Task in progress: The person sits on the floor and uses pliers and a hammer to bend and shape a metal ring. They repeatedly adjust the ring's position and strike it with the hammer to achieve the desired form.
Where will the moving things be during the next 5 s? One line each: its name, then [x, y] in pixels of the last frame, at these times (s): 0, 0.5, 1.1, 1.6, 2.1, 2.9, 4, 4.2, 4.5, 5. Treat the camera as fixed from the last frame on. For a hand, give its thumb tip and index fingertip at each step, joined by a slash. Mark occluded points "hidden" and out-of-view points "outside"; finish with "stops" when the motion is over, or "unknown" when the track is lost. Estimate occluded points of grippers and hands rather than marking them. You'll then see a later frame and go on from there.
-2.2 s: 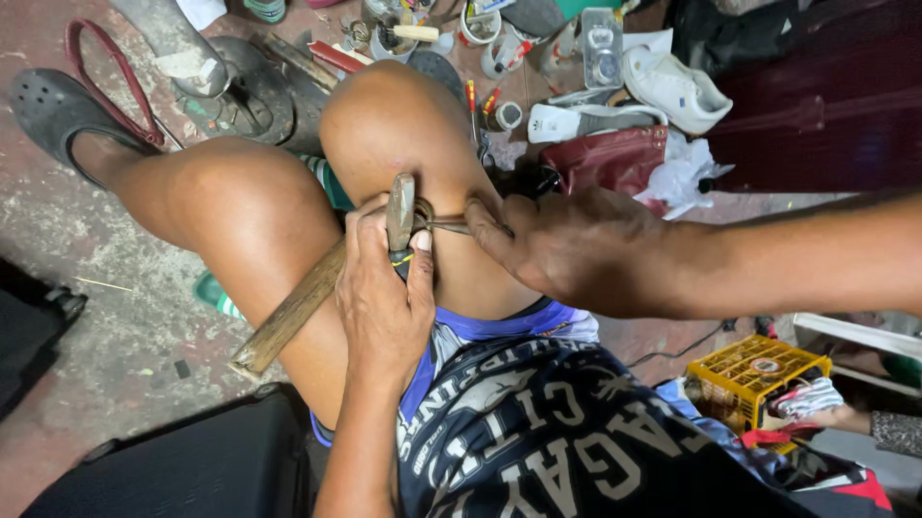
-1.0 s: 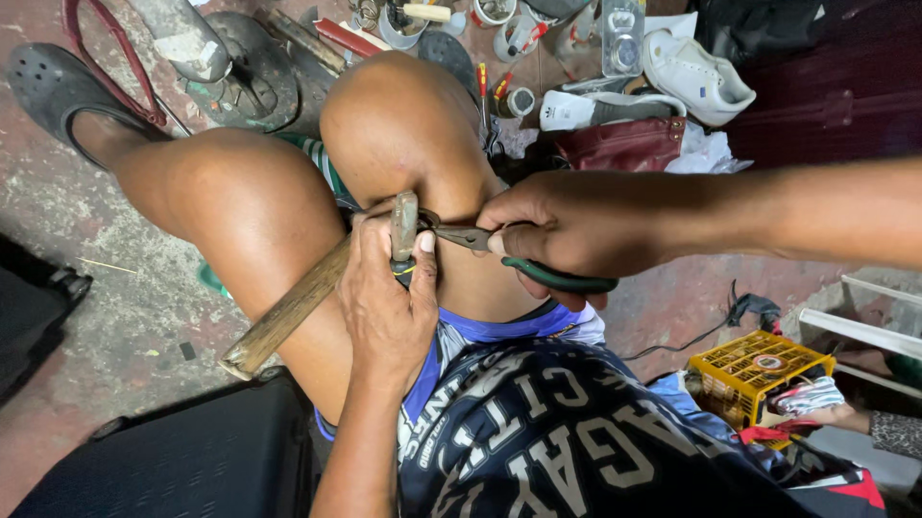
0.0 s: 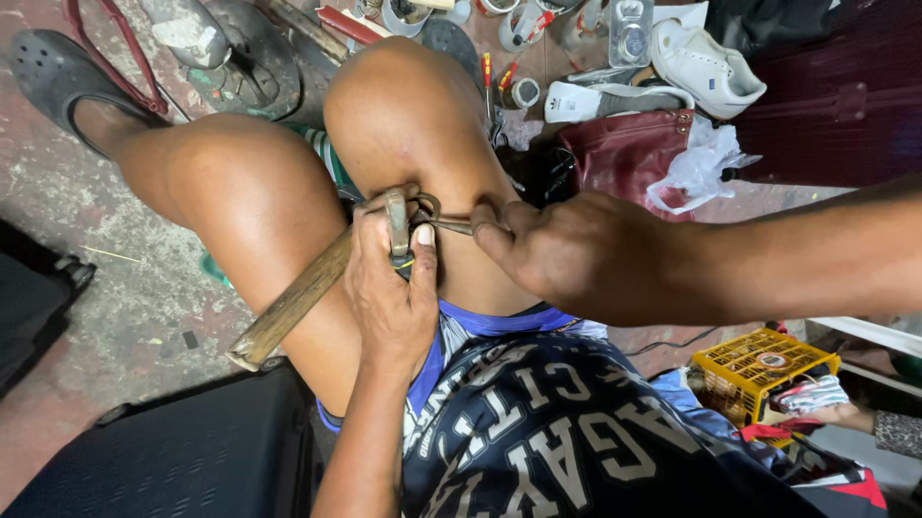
yellow-and-black combination pliers: [399, 245] [379, 267] [365, 285] [369, 287] [367, 268] [378, 263] [371, 282] [374, 282] [370, 268] [371, 253]
green-handled needle-nose pliers: [487, 230] [495, 267] [477, 287] [483, 310] [476, 312] [480, 313] hidden hidden hidden hidden
brass ring with clasp: [424, 210] [429, 239] [410, 250] [417, 249] [419, 245] [423, 240] [402, 260] [403, 261] [415, 246] [423, 239]
left hand: [424, 226]/[409, 210] [422, 257]/[412, 236] [414, 279]/[404, 256] [414, 269]/[400, 245] [419, 262]/[410, 243] [422, 255]/[410, 243] [401, 277]/[379, 265] [400, 279]/[375, 261] [408, 263]/[391, 253] [415, 246]/[409, 230]
right hand: [538, 257]/[492, 209] [548, 287]/[493, 233] [538, 315]/[476, 250] [503, 345]/[460, 265] [489, 347]/[459, 253] [497, 351]/[458, 279] [496, 199]/[491, 174] [486, 187]/[484, 165] [528, 163]/[525, 134] [434, 263]/[428, 227]

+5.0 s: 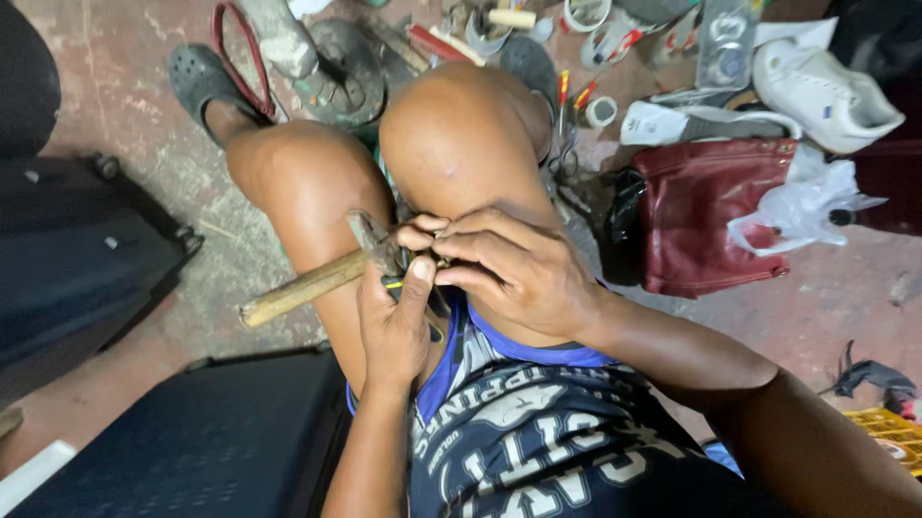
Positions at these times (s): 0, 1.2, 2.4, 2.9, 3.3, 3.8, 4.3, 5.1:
wooden-handled ball-peen hammer: [329, 278] [239, 364] [292, 350] [176, 377] [189, 365] [190, 374] [197, 362] [170, 382]
yellow-and-black combination pliers: [386, 262] [179, 425] hidden [226, 377] [244, 345] [243, 349] [260, 355] [232, 405]
brass ring with clasp: [436, 255] [202, 398] hidden [277, 351] [296, 308] [302, 318] [311, 325] [299, 358]
left hand: [428, 260]/[429, 244] [189, 443]/[207, 381] [198, 12]/[171, 31] [241, 376]/[266, 348] [274, 338]/[288, 318] [278, 342]/[282, 317] [300, 352]/[294, 325] [284, 365]/[269, 351]

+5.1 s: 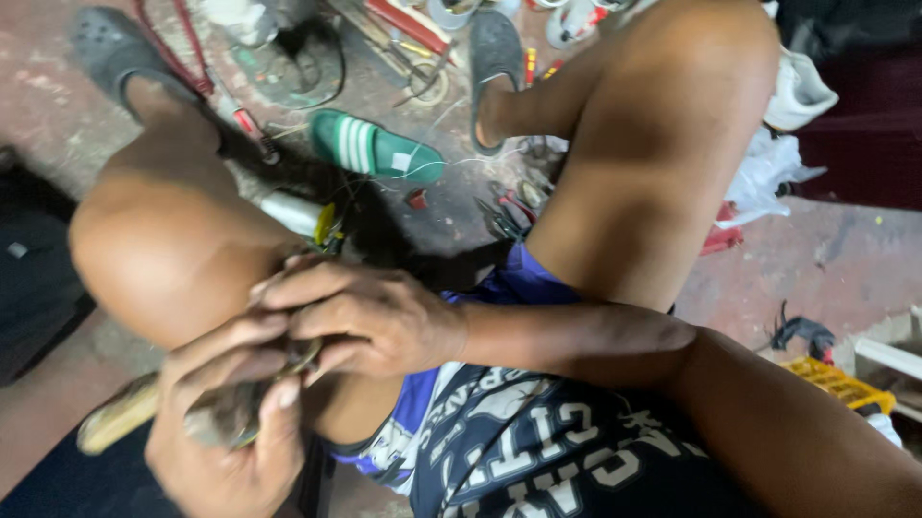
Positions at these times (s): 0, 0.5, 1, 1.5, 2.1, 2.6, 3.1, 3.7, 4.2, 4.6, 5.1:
wooden-handled ball-peen hammer: [147, 397] [146, 407] [251, 376] [276, 362] [300, 333] [282, 331] [255, 309] [187, 365] [160, 381] [134, 413] [157, 381]
yellow-and-black combination pliers: [228, 417] [224, 421] hidden hidden hidden hidden [151, 430] [192, 358] [183, 363] [264, 326] [307, 171]
brass ring with clasp: [298, 355] [298, 358] [222, 440] hidden hidden hidden [218, 366] [248, 292] [220, 300] [183, 309] [268, 293]
left hand: [285, 365]/[263, 350] [290, 363]/[267, 358] [224, 409]/[219, 401] [226, 179]/[219, 178] [220, 80]/[211, 80] [200, 113]/[190, 109] [213, 337]/[199, 328] [237, 316]/[214, 290] [239, 335]/[199, 287] [133, 517]/[199, 286] [246, 307]/[243, 289]
right hand: [314, 377]/[299, 326] [342, 384]/[303, 303] unknown

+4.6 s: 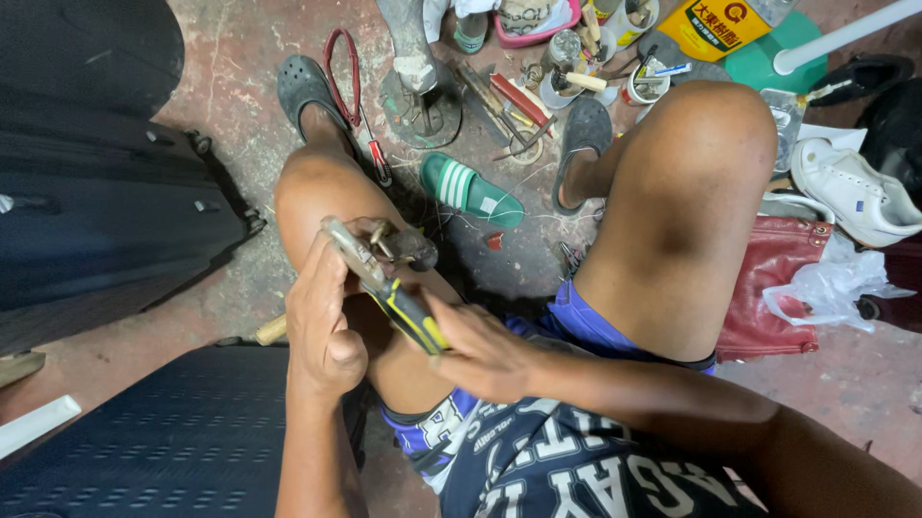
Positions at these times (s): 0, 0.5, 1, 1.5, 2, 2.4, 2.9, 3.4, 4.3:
yellow-and-black combination pliers: [386, 289] [465, 175] [516, 161] [489, 160] [520, 284] [538, 297] [564, 337] [489, 300] [495, 187]
brass ring with clasp: [380, 236] [413, 253] [428, 259] [431, 266] [433, 262] [429, 264] [433, 263] [426, 270] [449, 275]
left hand: [341, 338]/[375, 234] [396, 259]/[399, 245] [456, 293]/[412, 245] [422, 271]/[413, 257] [421, 271]/[415, 259] [412, 269]/[408, 265] [414, 269]/[411, 260] [416, 270]/[413, 257] [466, 307]/[429, 269]
right hand: [434, 362]/[412, 307] [451, 257]/[441, 218] [458, 260]/[462, 231] [455, 261]/[449, 229] [547, 343]/[532, 309] [548, 367]/[531, 324] [546, 370]/[533, 342] [530, 362]/[519, 323] [476, 259]/[478, 240]

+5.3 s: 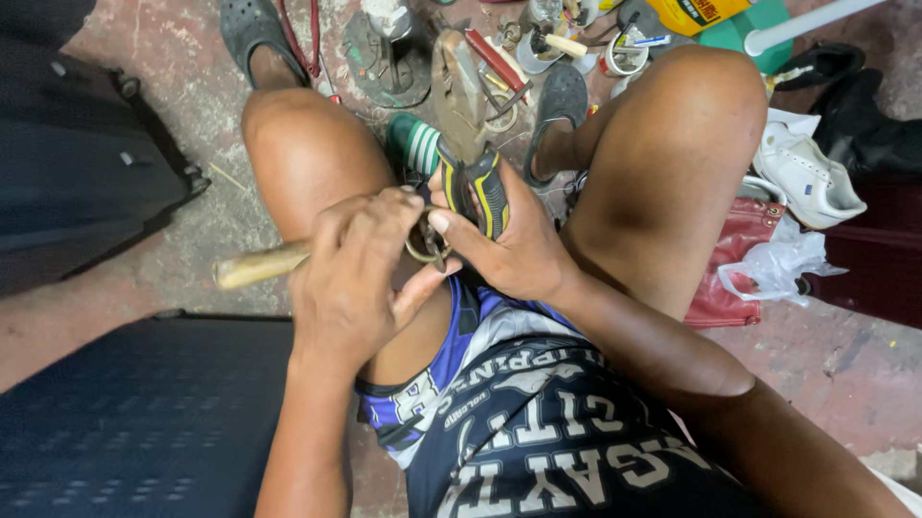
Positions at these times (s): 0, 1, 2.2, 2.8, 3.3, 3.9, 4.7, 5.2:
wooden-handled ball-peen hammer: [303, 255] [328, 256] [502, 287] [521, 346] [497, 343] [432, 256] [420, 273] [477, 212]
yellow-and-black combination pliers: [467, 155] hidden [440, 179] [417, 263] [689, 259] [589, 251] [498, 243] [508, 238]
brass ring with clasp: [426, 240] [424, 245] [517, 269] [481, 324] [440, 367] [385, 302] [324, 230] [421, 190]
left hand: [450, 264]/[407, 191] [388, 243]/[400, 186] [501, 309]/[449, 234] [472, 321]/[479, 278] [443, 340]/[436, 306] [365, 201]/[395, 205] [278, 194]/[368, 219] [376, 138]/[443, 188]
right hand: [442, 223]/[451, 179] outside [483, 266]/[473, 207] [456, 342]/[444, 251] [729, 265]/[695, 240] [600, 234]/[602, 236] [650, 245]/[634, 235] [695, 157]/[677, 135]

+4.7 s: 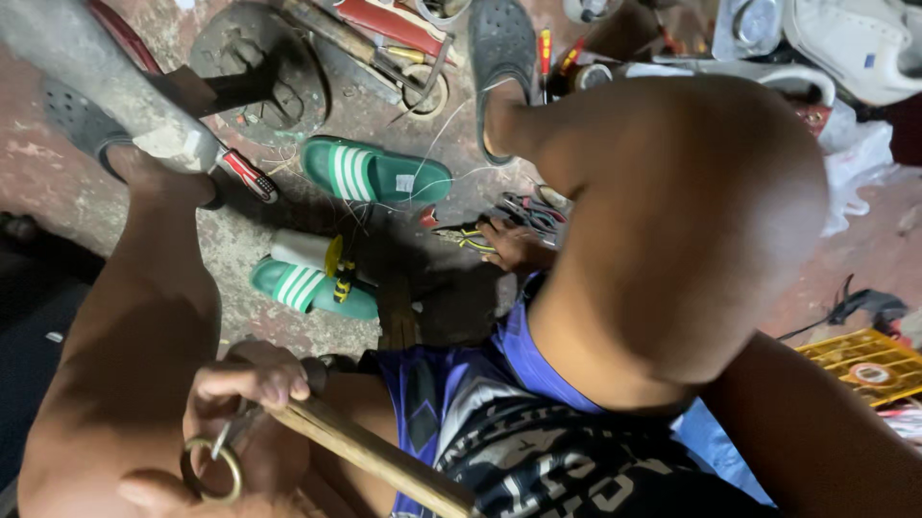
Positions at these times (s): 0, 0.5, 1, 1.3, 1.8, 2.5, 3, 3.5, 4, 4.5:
wooden-handled ball-peen hammer: [346, 439] [339, 471] outside [272, 479] [258, 483] outside outside outside outside [433, 508]
brass ring with clasp: [212, 470] [264, 464] [245, 507] [250, 482] [242, 472] outside [310, 492] outside [359, 504] [373, 465]
tack hammer with long thin head: [353, 46] [353, 46] [353, 46] [353, 46] [355, 38] [568, 162] [597, 177] [629, 309] [619, 329] [604, 342]
left hand: [135, 477]/[267, 404] [157, 488]/[315, 387] outside/[301, 419] [159, 492]/[299, 403] [148, 482]/[293, 398] outside/[336, 473] outside/[306, 442] outside/[324, 484] outside/[352, 445] [340, 489]/[373, 420]
right hand: [624, 265]/[606, 244] [647, 193]/[619, 154] [379, 120]/[367, 86] [230, 101]/[230, 37] [252, 103]/outside [483, 288]/[431, 272] [528, 443]/[532, 413] outside/[566, 461] [606, 508]/[579, 454] [611, 499]/[597, 480]

